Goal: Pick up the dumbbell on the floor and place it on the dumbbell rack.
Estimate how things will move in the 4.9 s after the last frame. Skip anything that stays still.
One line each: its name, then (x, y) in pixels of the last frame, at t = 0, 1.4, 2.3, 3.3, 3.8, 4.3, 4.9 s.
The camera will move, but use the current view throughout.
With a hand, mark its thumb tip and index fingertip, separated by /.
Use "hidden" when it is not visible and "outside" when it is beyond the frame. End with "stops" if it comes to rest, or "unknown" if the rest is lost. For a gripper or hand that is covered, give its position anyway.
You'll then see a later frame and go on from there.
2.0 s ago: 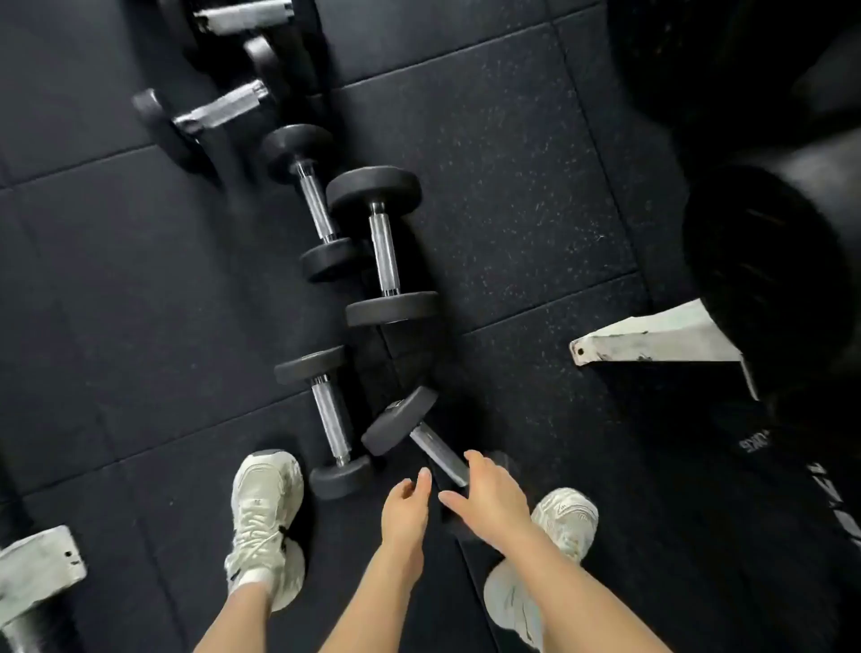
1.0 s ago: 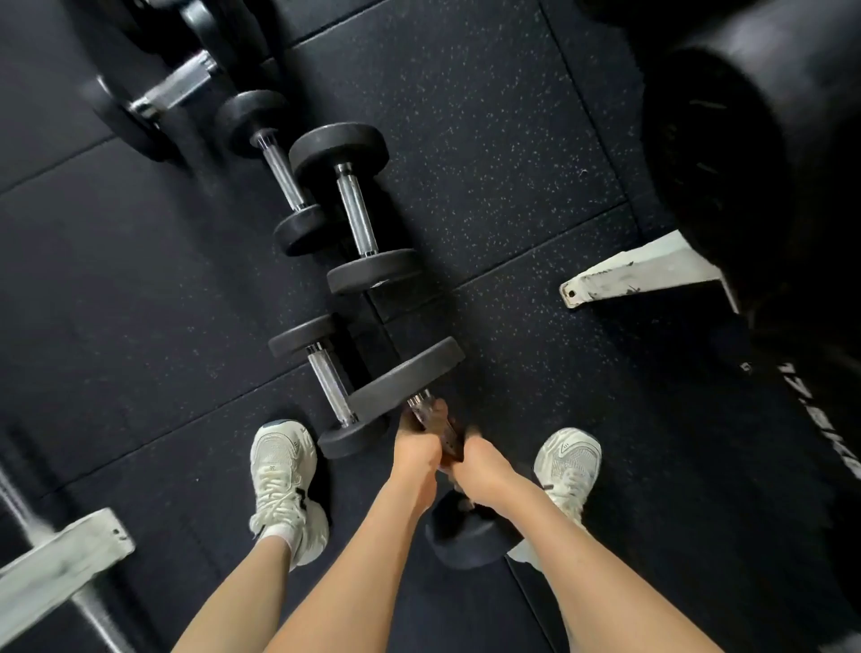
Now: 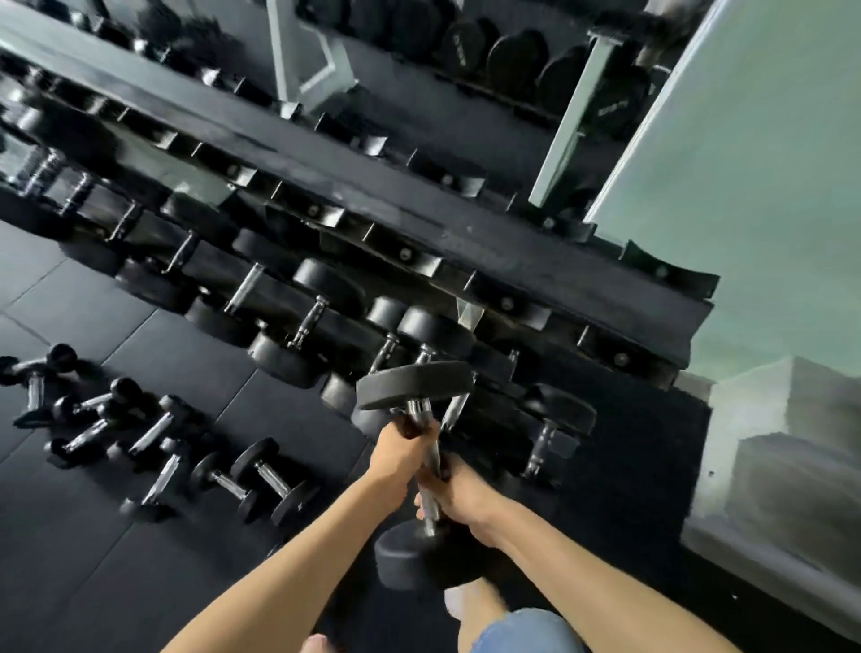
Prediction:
large black 7.5 kg dumbbell: (426, 464) (531, 258) (533, 251) stops
small black dumbbell: (297, 582) (297, 582) (297, 582) (297, 582) (299, 580) (296, 583) (253, 596)
left hand: (436, 423)/(438, 425) (556, 242)/(549, 240) (396, 354)/(395, 360) (219, 609)/(230, 625) (287, 569)/(292, 572) (287, 571)/(290, 571) (259, 559)/(258, 556)
right hand: (413, 469)/(418, 473) (515, 252)/(514, 273) (495, 381)/(509, 387) (268, 607)/(289, 599) (293, 593)/(311, 570) (292, 594)/(308, 578) (253, 601)/(279, 581)

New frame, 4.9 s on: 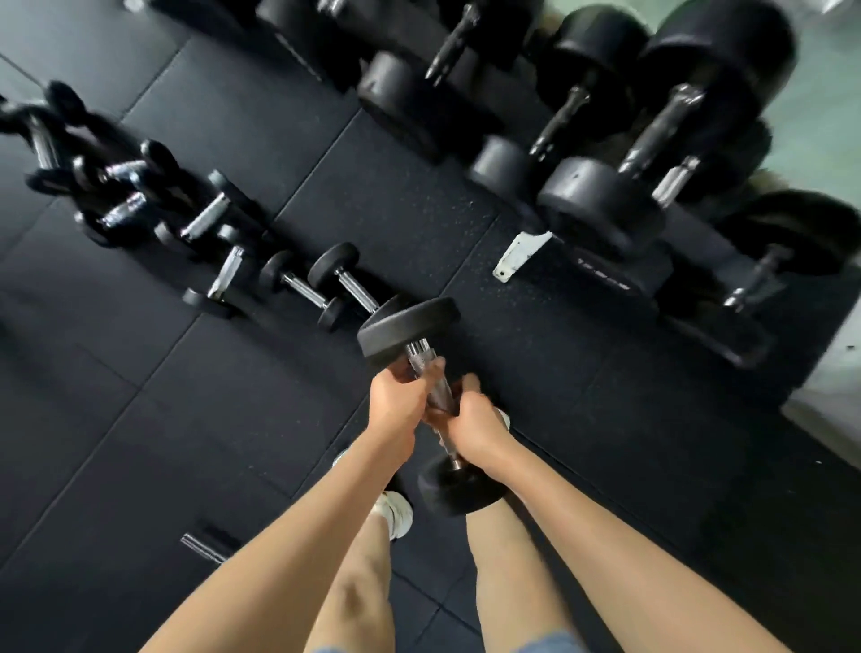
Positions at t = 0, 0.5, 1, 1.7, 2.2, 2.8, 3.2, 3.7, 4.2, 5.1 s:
small black dumbbell: (435, 400) (819, 257) outside outside outside outside outside stops
left hand: (442, 358)/(435, 355) outside outside outside outside outside outside (377, 337)/(386, 352) (308, 284)/(315, 294) (353, 286)/(346, 297)
right hand: (426, 405)/(448, 388) (787, 245)/(797, 245) outside outside outside outside outside (509, 354)/(518, 331) (378, 291)/(394, 289) (356, 303)/(365, 305)

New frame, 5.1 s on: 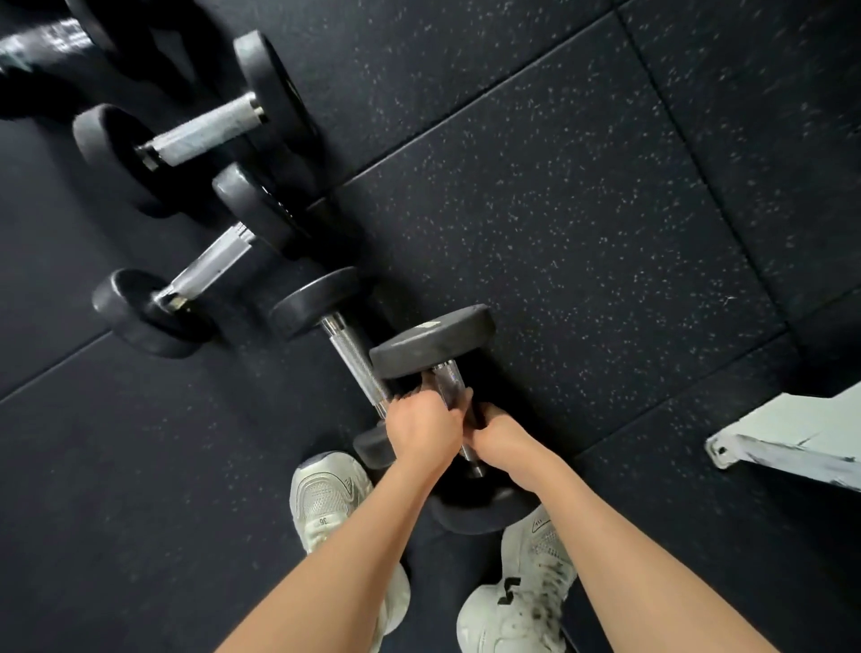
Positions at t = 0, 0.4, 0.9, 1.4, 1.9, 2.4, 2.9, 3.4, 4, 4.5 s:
large black 7.5 kg dumbbell: (455, 411) (467, 402) (599, 520) hidden hidden hidden hidden hidden hidden hidden
left hand: (461, 390)/(433, 394) (478, 368)/(450, 367) (642, 453)/(585, 425) unknown
right hand: (449, 422)/(459, 416) (452, 419)/(462, 419) (561, 525)/(559, 544) unknown

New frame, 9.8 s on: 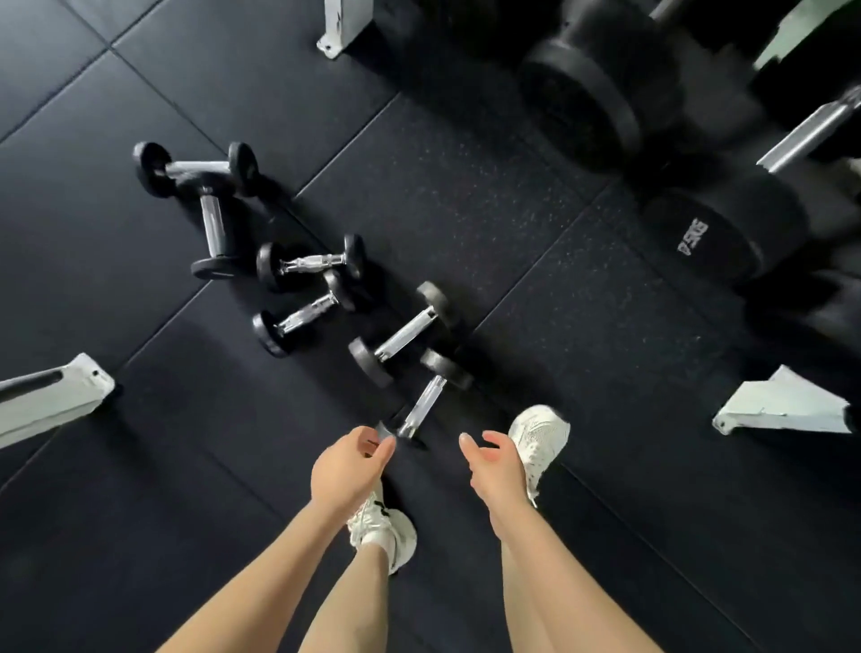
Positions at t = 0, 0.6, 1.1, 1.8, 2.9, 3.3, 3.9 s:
small black dumbbell: (422, 404) (426, 404) (430, 406) outside hidden outside hidden
left hand: (390, 431)/(382, 440) (429, 400)/(411, 403) (433, 412)/(423, 420) outside/(807, 405) unknown
right hand: (460, 434)/(478, 431) (424, 383)/(436, 389) (431, 388)/(430, 391) outside/(831, 330) unknown

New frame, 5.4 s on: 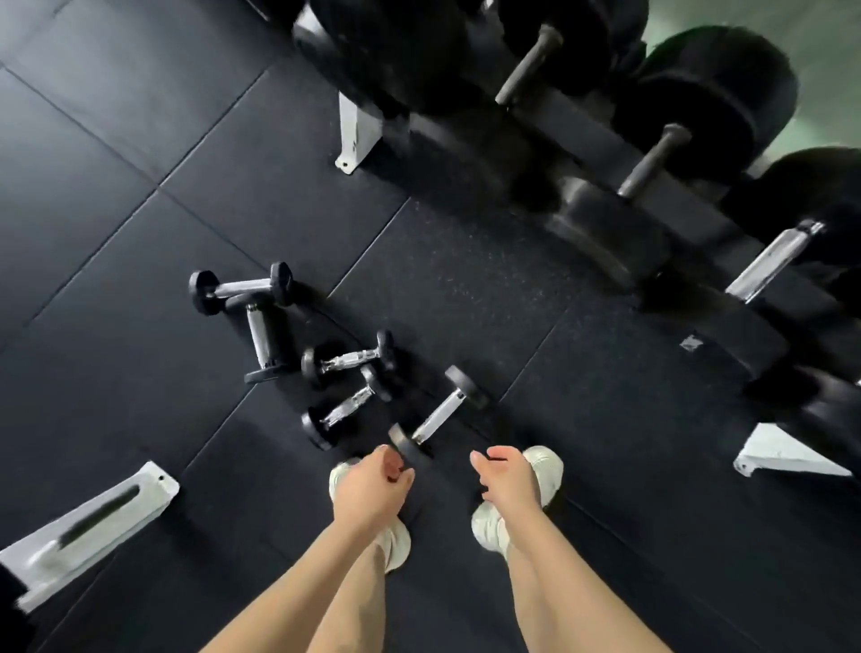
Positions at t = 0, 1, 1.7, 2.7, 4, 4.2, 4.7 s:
small black dumbbell: (439, 416) (439, 414) (732, 402) outside outside stops
left hand: (406, 462)/(397, 465) (445, 414)/(429, 417) (800, 413)/(704, 405) outside outside outside (292, 489)/(288, 528)
right hand: (466, 453)/(481, 451) (442, 395)/(445, 400) (781, 319)/(753, 337) outside outside outside (545, 420)/(549, 401)

